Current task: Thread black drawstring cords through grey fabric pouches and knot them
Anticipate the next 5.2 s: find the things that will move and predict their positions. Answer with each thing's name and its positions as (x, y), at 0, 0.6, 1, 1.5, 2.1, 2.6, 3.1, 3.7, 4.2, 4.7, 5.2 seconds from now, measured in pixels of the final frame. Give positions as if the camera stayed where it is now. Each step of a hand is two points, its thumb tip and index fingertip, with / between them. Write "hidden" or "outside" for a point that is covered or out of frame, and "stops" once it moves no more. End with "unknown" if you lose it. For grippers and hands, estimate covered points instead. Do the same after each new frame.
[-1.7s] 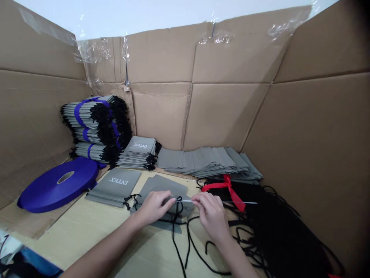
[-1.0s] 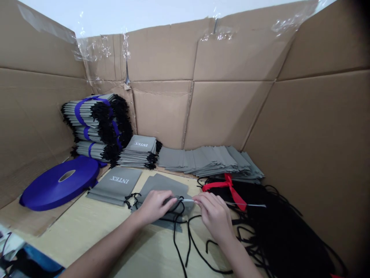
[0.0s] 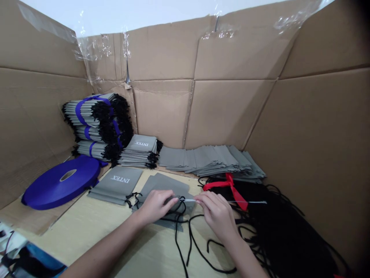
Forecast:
grey fabric pouch: (171, 210) (170, 210) (168, 205) (166, 202) (164, 199) (167, 199) (168, 202) (170, 199) (166, 199) (169, 205) (171, 203)
black drawstring cord: (176, 232) (176, 232) (180, 230) (179, 229) (180, 222) (179, 225) (179, 227) (176, 224) (178, 225) (178, 227) (182, 227)
long metal threading needle: (225, 202) (227, 203) (222, 209) (218, 211) (211, 212) (212, 213) (219, 216) (211, 203) (210, 200) (204, 209) (208, 201)
left hand: (177, 199)/(173, 205) (178, 199)/(174, 202) (173, 198)/(171, 197) (172, 197)/(170, 194) (172, 193)/(173, 195) (173, 196)/(175, 200) (171, 196)/(172, 201) (170, 193)/(169, 197) (172, 194)/(171, 198) (174, 199)/(174, 204) (178, 201)/(178, 200)
right hand: (201, 199)/(195, 201) (200, 199)/(194, 201) (197, 201)/(191, 201) (197, 202)/(190, 201) (194, 203)/(188, 201) (194, 206)/(186, 202) (194, 206)/(185, 203) (197, 199)/(193, 196) (204, 198)/(200, 196) (199, 201)/(194, 211) (206, 197)/(202, 203)

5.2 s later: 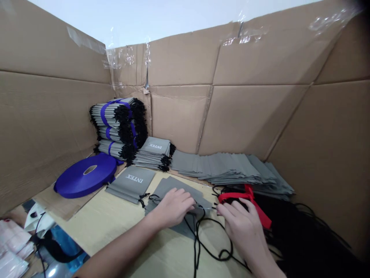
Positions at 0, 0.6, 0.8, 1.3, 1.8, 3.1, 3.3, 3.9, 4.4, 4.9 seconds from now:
grey fabric pouch: (185, 209) (184, 206) (185, 208) (183, 208) (180, 206) (189, 190) (190, 193) (191, 196) (196, 199) (201, 198)
black drawstring cord: (196, 236) (197, 235) (197, 235) (196, 236) (193, 235) (187, 220) (187, 220) (188, 222) stops
long metal threading needle: (225, 212) (229, 210) (227, 213) (226, 214) (217, 217) (202, 200) (203, 200) (203, 201) (208, 199) (212, 195)
left hand: (192, 207)/(193, 206) (181, 206)/(194, 205) (182, 208)/(195, 208) (185, 208)/(194, 208) (186, 205)/(188, 208) (170, 178)/(170, 180) (170, 178)/(170, 180) (169, 177)/(167, 182) (171, 186)/(172, 184) (172, 185)/(173, 180)
right hand: (224, 207)/(218, 213) (233, 207)/(221, 210) (222, 209)/(211, 213) (219, 211)/(217, 212) (213, 211)/(211, 222) (211, 205)/(209, 204) (211, 204)/(213, 211) (212, 204)/(214, 213) (219, 202)/(218, 209) (224, 201)/(222, 206)

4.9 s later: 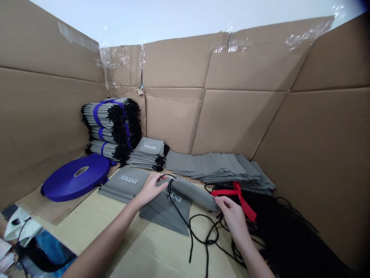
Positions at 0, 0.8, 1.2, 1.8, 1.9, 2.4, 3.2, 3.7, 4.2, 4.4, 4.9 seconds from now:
grey fabric pouch: (194, 195) (195, 194) (198, 193) (196, 195) (196, 196) (194, 197) (203, 195) stops
long metal threading needle: (204, 192) (205, 192) (208, 192) (207, 192) (207, 192) (206, 195) (214, 191) stops
left hand: (167, 184)/(168, 179) (161, 175)/(159, 180) (159, 173)/(158, 182) (168, 179)/(168, 177) (168, 180)/(170, 182) (169, 183)/(171, 182) (167, 180)/(167, 188) (171, 187)/(170, 188) (166, 180)/(165, 181) (172, 186)/(173, 185) (166, 182)/(167, 179)
right hand: (215, 198)/(214, 203) (215, 197)/(213, 201) (219, 197)/(216, 200) (217, 197)/(216, 202) (217, 197)/(215, 202) (217, 198)/(215, 202) (229, 196)/(225, 199) (226, 196)/(223, 199) stops

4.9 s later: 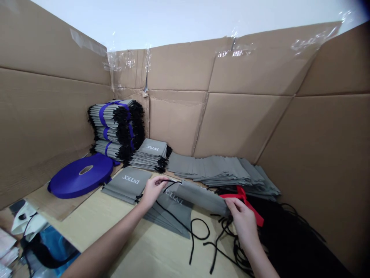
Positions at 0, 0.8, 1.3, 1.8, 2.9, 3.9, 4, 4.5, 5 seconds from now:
grey fabric pouch: (203, 199) (206, 200) (205, 199) (201, 202) (198, 198) (198, 201) (198, 202) (196, 199) (194, 201)
long metal threading needle: (214, 195) (217, 196) (216, 195) (211, 197) (210, 195) (207, 199) stops
left hand: (168, 183)/(169, 181) (164, 180)/(163, 179) (159, 188)/(161, 179) (158, 178)/(154, 181) (169, 179)/(171, 181) (174, 186)/(174, 190) (172, 182)/(172, 187) (181, 184)/(179, 191) (188, 191)/(175, 193)

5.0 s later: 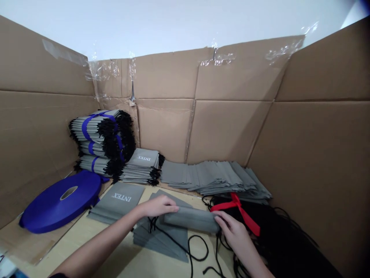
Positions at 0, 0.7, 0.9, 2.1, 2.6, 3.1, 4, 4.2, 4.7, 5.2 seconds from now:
grey fabric pouch: (188, 219) (176, 221) (175, 224) (164, 212) (159, 215) (154, 212) (157, 221) (154, 219) (150, 221) (148, 218)
black drawstring cord: (177, 243) (181, 247) (183, 249) (189, 249) (189, 249) (189, 248) (188, 247) (189, 241) (187, 242) (191, 242)
long metal threading needle: (202, 213) (219, 221) (219, 223) (221, 222) (223, 226) (217, 216) (213, 221) stops
left hand: (181, 209)/(168, 212) (167, 216)/(155, 220) (164, 221)/(152, 226) (147, 210)/(135, 216) (139, 207)/(129, 214) (137, 202)/(127, 211) (138, 209)/(128, 218) (135, 208)/(123, 214) (132, 210)/(120, 216) (132, 209)/(119, 216)
right hand: (216, 215)/(212, 217) (234, 221)/(233, 227) (237, 224)/(235, 228) (241, 226)/(243, 232) (246, 224)/(248, 232) (237, 220)/(236, 218) (185, 227)/(189, 240) (194, 223)/(194, 234) (197, 225)/(199, 235) (197, 231)/(202, 243)

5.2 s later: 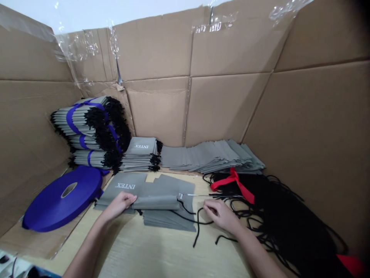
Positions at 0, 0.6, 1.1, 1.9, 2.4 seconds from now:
black drawstring cord: (198, 216) (196, 217) (199, 212) (192, 211) (197, 201)
right hand: (203, 206)/(208, 215) (190, 206)/(189, 210) (203, 208)/(202, 211) (193, 212)/(192, 210) (200, 199)/(202, 201)

